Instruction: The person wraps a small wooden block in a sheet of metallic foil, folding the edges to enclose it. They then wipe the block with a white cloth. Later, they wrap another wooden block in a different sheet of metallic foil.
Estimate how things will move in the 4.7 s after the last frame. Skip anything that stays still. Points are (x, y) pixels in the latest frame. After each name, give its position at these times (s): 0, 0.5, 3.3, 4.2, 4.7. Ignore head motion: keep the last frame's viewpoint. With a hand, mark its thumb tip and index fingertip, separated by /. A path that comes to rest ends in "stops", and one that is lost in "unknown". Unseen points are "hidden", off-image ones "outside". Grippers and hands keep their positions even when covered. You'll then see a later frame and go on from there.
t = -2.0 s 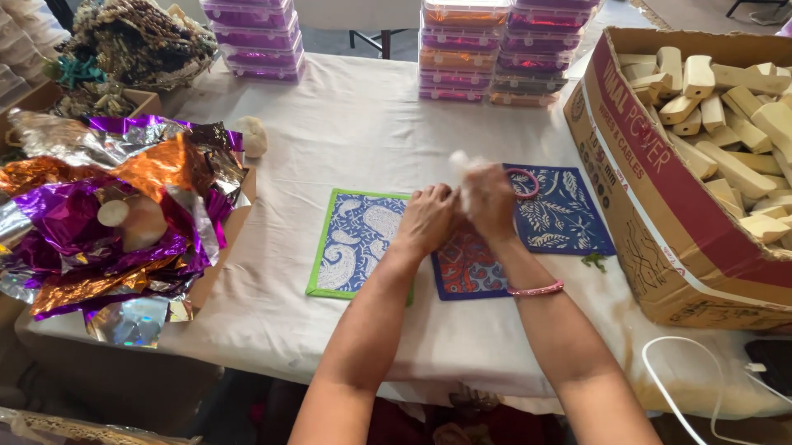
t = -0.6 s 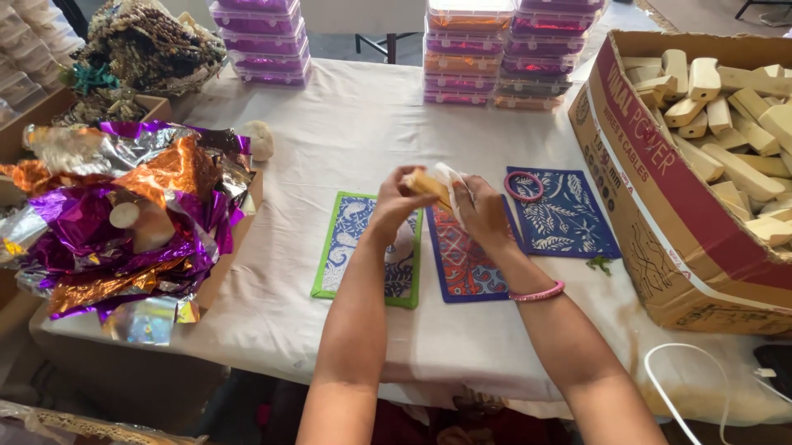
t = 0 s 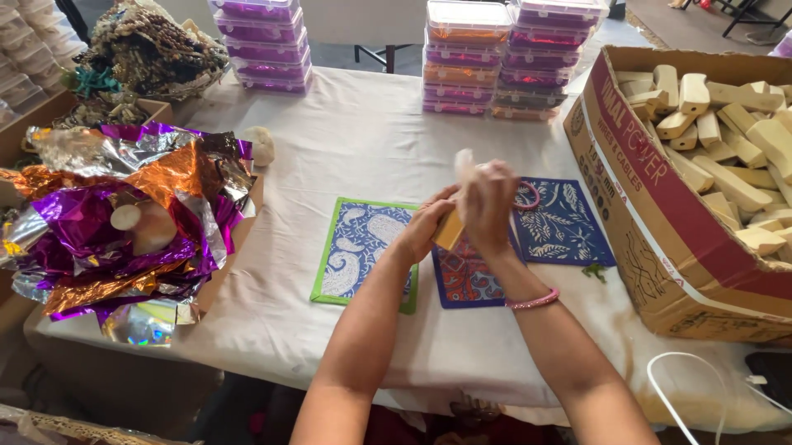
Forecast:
white cloth: (470, 171) (480, 170) (523, 211) stops
pair of small wooden blocks: (450, 227) (451, 224) (437, 239) stops
orange and silver foil sheet: (163, 173) (163, 173) (163, 173) (122, 168) (89, 164)
left hand: (452, 202)/(465, 181) (456, 204)/(468, 189) (132, 208)/(87, 196) (148, 211)/(131, 203) (150, 209)/(142, 200)

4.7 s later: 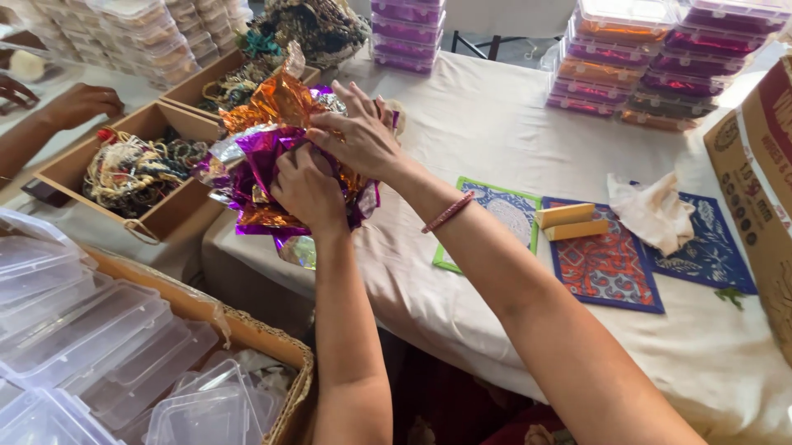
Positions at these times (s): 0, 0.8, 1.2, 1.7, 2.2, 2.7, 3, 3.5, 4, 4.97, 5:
pair of small wooden blocks: (572, 222) (572, 222) (572, 222) (572, 222) (572, 222) (571, 238) (612, 205) (551, 224) (543, 242) (553, 243) (553, 243)
purple and silver foil sheet: hidden hidden hidden (463, 122) (537, 204) (501, 206) (521, 232) (528, 232) (534, 224) stops
orange and silver foil sheet: (280, 105) (297, 109) (317, 75) (337, 158) stops
left hand: (312, 153)/(306, 144) (316, 155)/(305, 149) (315, 161)/(307, 141) (320, 160)/(309, 145) (519, 192)/(515, 178) (516, 229)/(504, 195) (539, 250)/(527, 216) (527, 258)/(507, 179) (520, 259)/(515, 224) (531, 257)/(528, 230) (532, 258)/(529, 230)
right hand: (314, 136)/(319, 118) (302, 143)/(299, 139) (362, 101)/(362, 116) (529, 127)/(526, 128) (592, 202)/(595, 195) (566, 252)/(564, 208) (589, 214)/(611, 198) (537, 241)/(543, 209) (541, 256)/(540, 221) (552, 261)/(561, 235) (552, 260)/(561, 235)

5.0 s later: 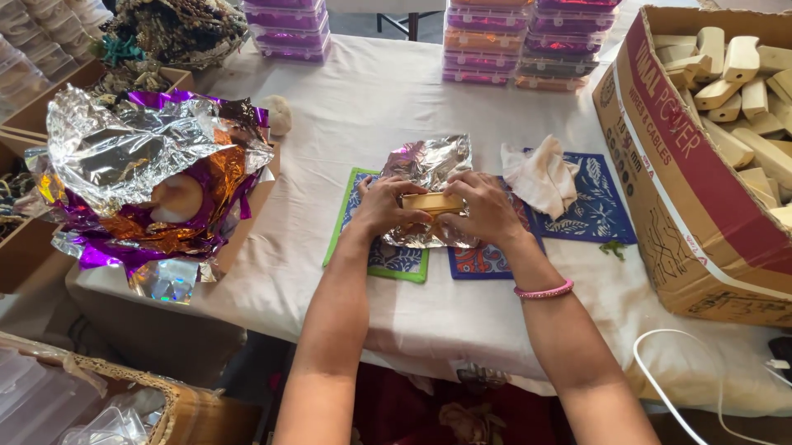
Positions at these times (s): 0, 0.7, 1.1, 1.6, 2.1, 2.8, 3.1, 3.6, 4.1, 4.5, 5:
left hand: (429, 222)/(425, 196) (422, 223)/(426, 195) (425, 215)/(424, 190) (422, 190)/(414, 189) (419, 188)/(412, 188) (420, 218)/(426, 196) (432, 233)/(434, 209) (425, 217)/(423, 197) (424, 205)/(427, 195) stops
right hand: (445, 221)/(448, 196) (450, 226)/(454, 219) (451, 197)/(455, 195) (453, 191)/(459, 190) (426, 216)/(423, 196) (430, 213)/(437, 180) (441, 230)/(442, 204) (441, 196)/(440, 197) (438, 200)/(446, 201) (463, 178)/(483, 169) (452, 203)/(460, 173)

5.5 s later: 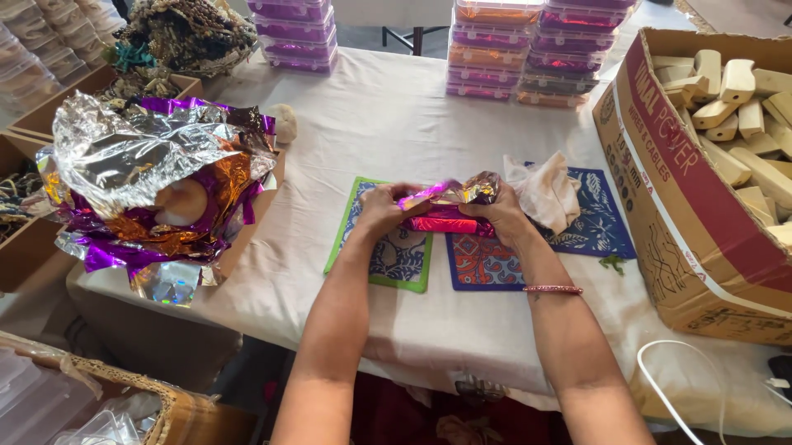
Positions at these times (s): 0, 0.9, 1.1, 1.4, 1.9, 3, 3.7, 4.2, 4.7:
left hand: (430, 210)/(402, 173) (392, 202)/(402, 191) (395, 199)/(393, 189) (415, 195)/(389, 165) (433, 209)/(430, 195) (431, 209)/(429, 198) (429, 213)/(424, 204) (428, 211)/(425, 202) (428, 199)/(418, 194)
right hand: (459, 208)/(465, 185) (468, 204)/(473, 181) (466, 204)/(471, 184) (465, 204)/(470, 185) (465, 206)/(470, 184) (450, 231)/(451, 189) (456, 215)/(447, 199) (455, 207)/(453, 201) (458, 208)/(455, 196)

